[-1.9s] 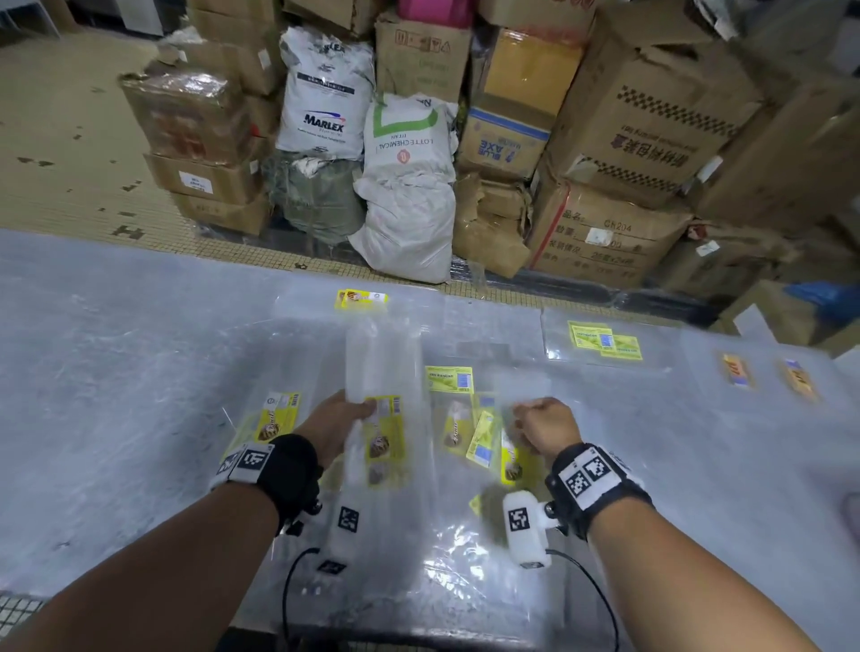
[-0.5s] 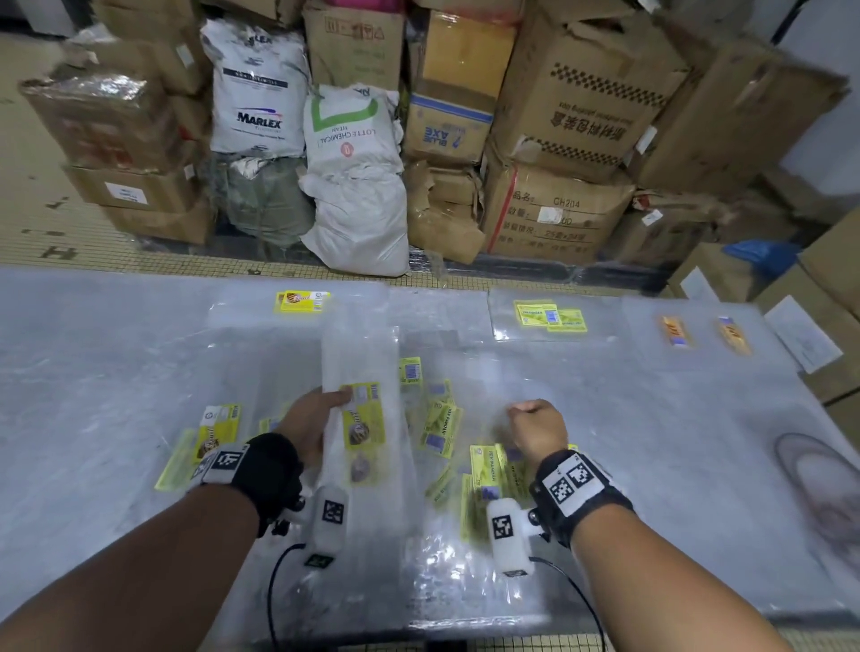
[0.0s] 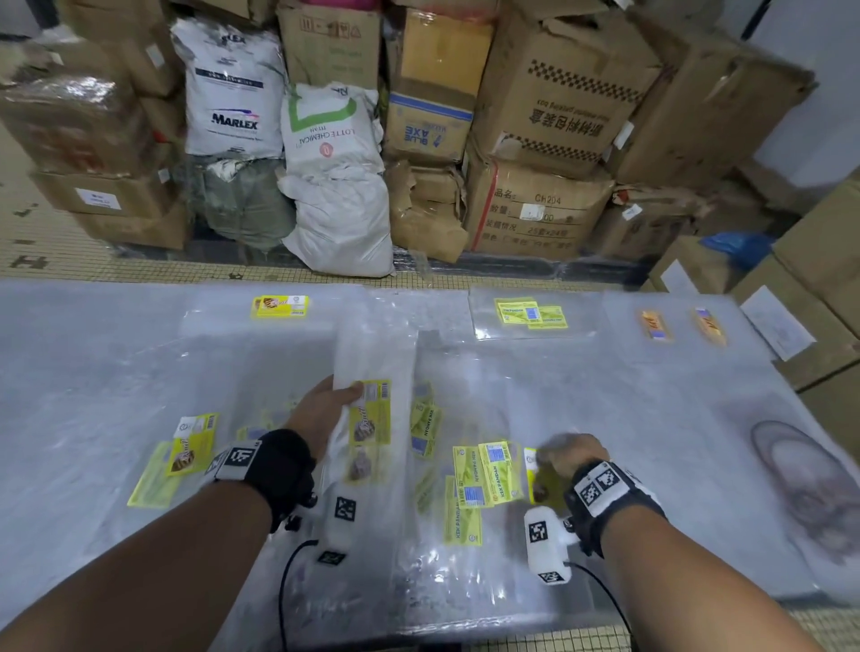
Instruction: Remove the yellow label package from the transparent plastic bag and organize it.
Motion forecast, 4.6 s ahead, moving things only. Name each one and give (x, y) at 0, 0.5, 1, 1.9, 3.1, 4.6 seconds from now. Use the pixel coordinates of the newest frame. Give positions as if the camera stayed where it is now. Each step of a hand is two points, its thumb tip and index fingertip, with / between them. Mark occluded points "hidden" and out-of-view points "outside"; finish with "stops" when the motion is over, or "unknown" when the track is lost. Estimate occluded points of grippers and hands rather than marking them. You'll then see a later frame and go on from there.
stack of clear bags with yellow labels: (368, 417) (379, 402) (353, 414) (110, 449) (57, 470) (575, 296)
clear bag with yellow label: (539, 475) (508, 399) (360, 405) hidden hidden hidden
clear bag with yellow label: (191, 445) (191, 445) (191, 445) (191, 445) (123, 400) hidden
left hand: (361, 389)/(362, 377) (368, 374)/(372, 367) (339, 344)/(349, 362) (91, 421)/(102, 417) (38, 442)/(50, 437) (578, 287)/(594, 256)
right hand: (538, 459)/(558, 458) (510, 379)/(536, 373) (364, 371)/(393, 367) (299, 417)/(328, 409) (166, 386)/(155, 375) (586, 277)/(593, 261)

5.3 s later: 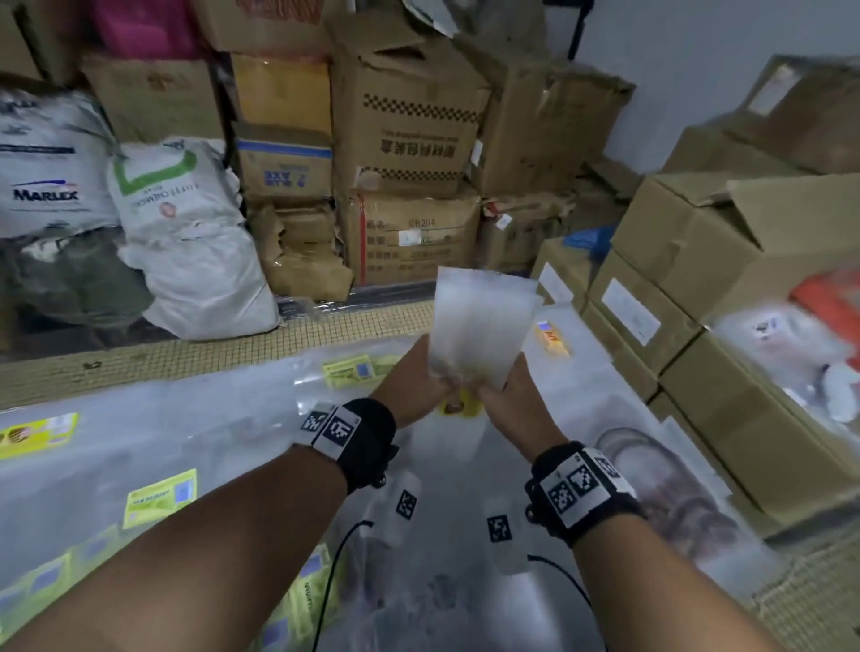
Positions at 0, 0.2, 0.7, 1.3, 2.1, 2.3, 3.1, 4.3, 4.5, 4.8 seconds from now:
stack of clear bags with yellow labels: (461, 390) (462, 393) (459, 380) (452, 395) (458, 419) (462, 407) (461, 415) (363, 369) (282, 379) (136, 414)
left hand: (466, 376)/(470, 347) (482, 382)/(472, 353) (459, 376)/(445, 350) (443, 377)/(448, 357) (390, 415)/(396, 400) (398, 409)/(399, 395) (395, 418)/(373, 383) (273, 376)/(249, 366) (179, 393)/(146, 383) outside
right hand: (473, 371)/(477, 357) (465, 371)/(477, 349) (456, 363)/(466, 346) (508, 382)/(523, 348) (533, 410)/(536, 393) (537, 397)/(539, 384) (530, 411)/(539, 395) (442, 350)/(453, 348) (379, 356)/(387, 346) (257, 384)/(256, 380)

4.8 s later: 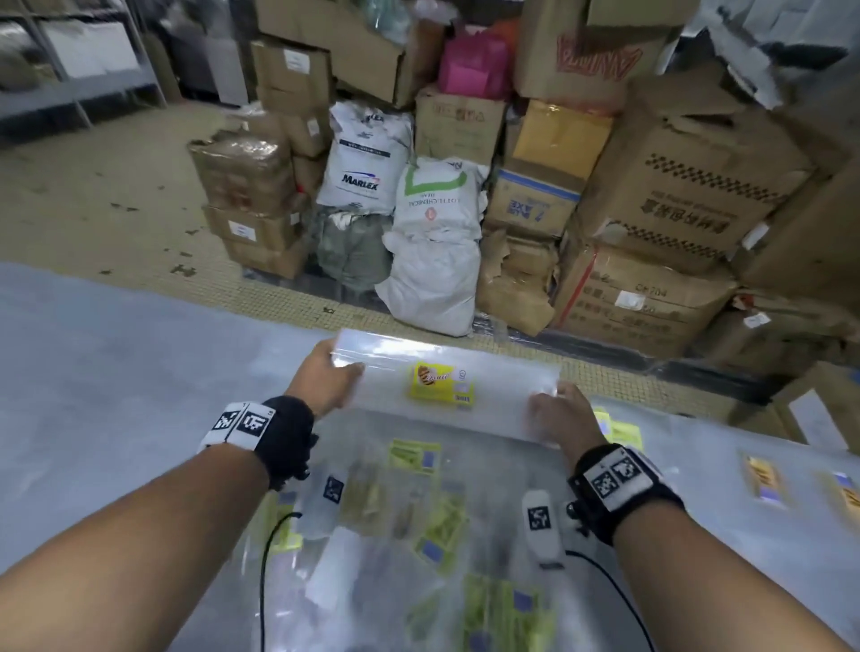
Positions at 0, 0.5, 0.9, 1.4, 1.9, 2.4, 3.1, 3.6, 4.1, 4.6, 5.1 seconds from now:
stack of clear bags with yellow labels: (441, 384) (350, 342) (339, 345) (346, 361) (341, 363) (334, 358) stops
stack of clear bags with green labels: hidden hidden hidden hidden hidden hidden (207, 493) (203, 495) (194, 496) (164, 504) (188, 480)
left hand: (360, 361)/(352, 350) (272, 322)/(267, 316) (271, 323)/(260, 311) (285, 340)/(271, 330) (276, 336)/(264, 327) (262, 371)/(253, 365) (228, 501)/(211, 484) (227, 506)/(216, 488) (237, 496)/(233, 494) (252, 487)/(233, 511) (167, 457)/(176, 455)
right hand: (533, 403)/(533, 399) (438, 354)/(443, 339) (417, 353)/(432, 345) (415, 371)/(437, 372) (413, 363)/(435, 369) (387, 390)/(405, 387) (286, 529)/(338, 498) (270, 515)/(336, 481) (269, 515)/(304, 491) (234, 515)/(258, 495) (308, 527)/(338, 498)

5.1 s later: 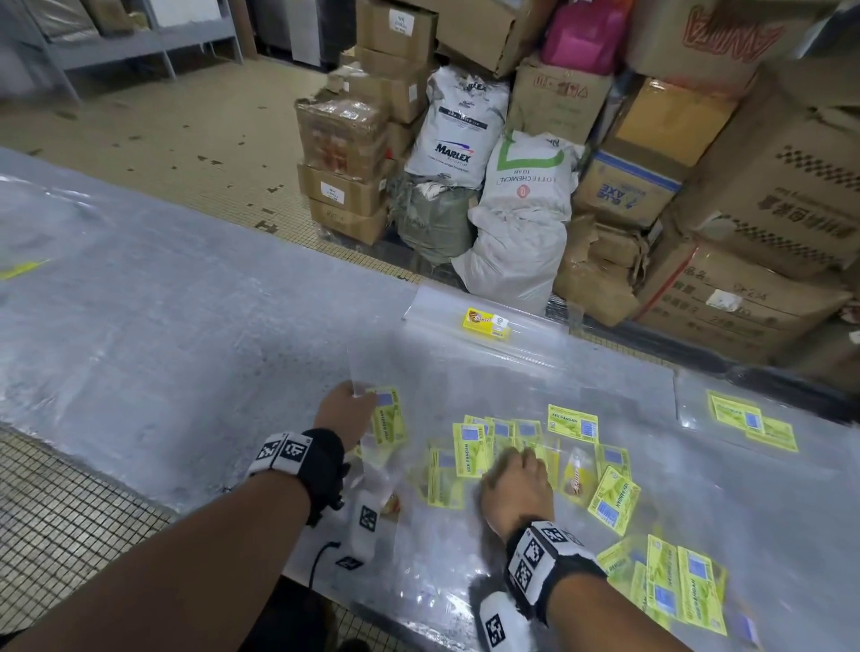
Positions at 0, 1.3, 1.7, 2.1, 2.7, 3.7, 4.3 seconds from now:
stack of clear bags with green labels: (387, 417) (358, 423) (368, 431) (353, 437) (379, 421) (363, 440) (336, 449)
clear bag with green label: (445, 477) (401, 422) hidden hidden hidden hidden hidden
left hand: (372, 395)/(375, 394) (398, 390)/(398, 414) (335, 414)/(330, 415) (317, 416)/(327, 415) (361, 385)/(367, 402) (362, 422)/(354, 416) (321, 418)/(314, 415)
right hand: (490, 473)/(507, 452) (400, 436)/(405, 419) (416, 445)/(424, 435) (458, 450)/(462, 456) (369, 441)/(368, 449) (402, 434)/(402, 418) (392, 455)/(395, 434)

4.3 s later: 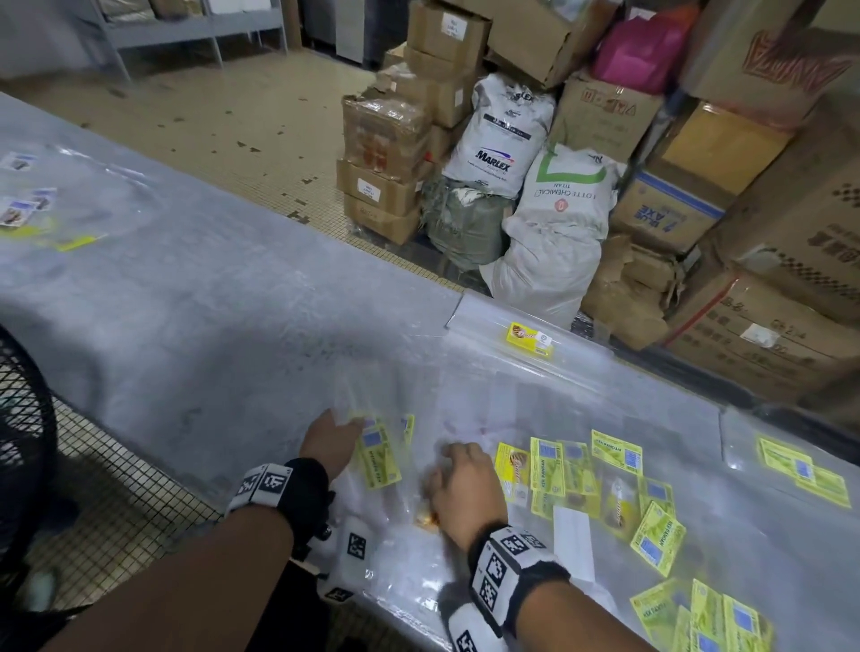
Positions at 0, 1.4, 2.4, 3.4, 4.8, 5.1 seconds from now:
stack of clear bags with green labels: (376, 453) (304, 456) (313, 458) (408, 426) (453, 425) (470, 431)
left hand: (365, 421)/(356, 416) (289, 424)/(284, 424) (307, 426)/(298, 426) (404, 400)/(396, 396) (445, 397)/(446, 391) (467, 398)/(469, 388)
right hand: (436, 466)/(438, 444) (383, 497)/(395, 461) (376, 470)/(375, 456) (527, 452)/(548, 440) (539, 437)/(527, 423) (491, 417)/(485, 403)

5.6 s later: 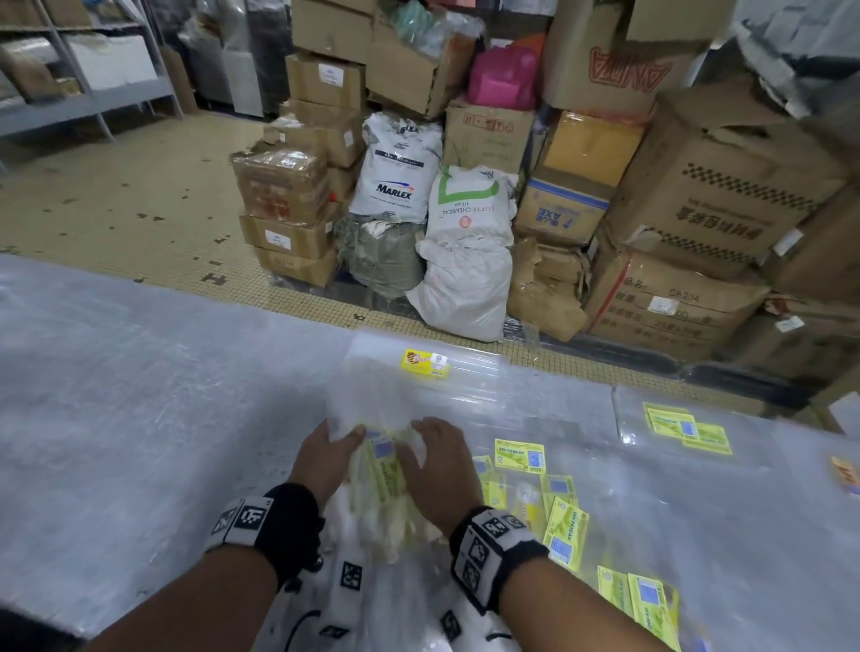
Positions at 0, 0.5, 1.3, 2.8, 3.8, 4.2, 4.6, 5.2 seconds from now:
stack of clear bags with green labels: (380, 468) (387, 478) (393, 490) (366, 501) (364, 510) (362, 490) (352, 502) (370, 523)
clear bag with green label: hidden hidden hidden hidden (371, 440) (360, 489) hidden hidden
left hand: (364, 424)/(364, 418) (369, 437)/(364, 435) (375, 445)/(375, 451) (348, 450)/(346, 458) (347, 467)/(348, 482) (338, 441)/(345, 464) (344, 473)/(340, 469) (361, 490)/(358, 485)
right hand: (401, 439)/(411, 419) (492, 465)/(497, 443) (502, 481)/(501, 474) (462, 604)/(432, 548) (408, 454)/(400, 458) (413, 508)/(380, 511) (458, 518)/(481, 481) (465, 507)/(468, 486)

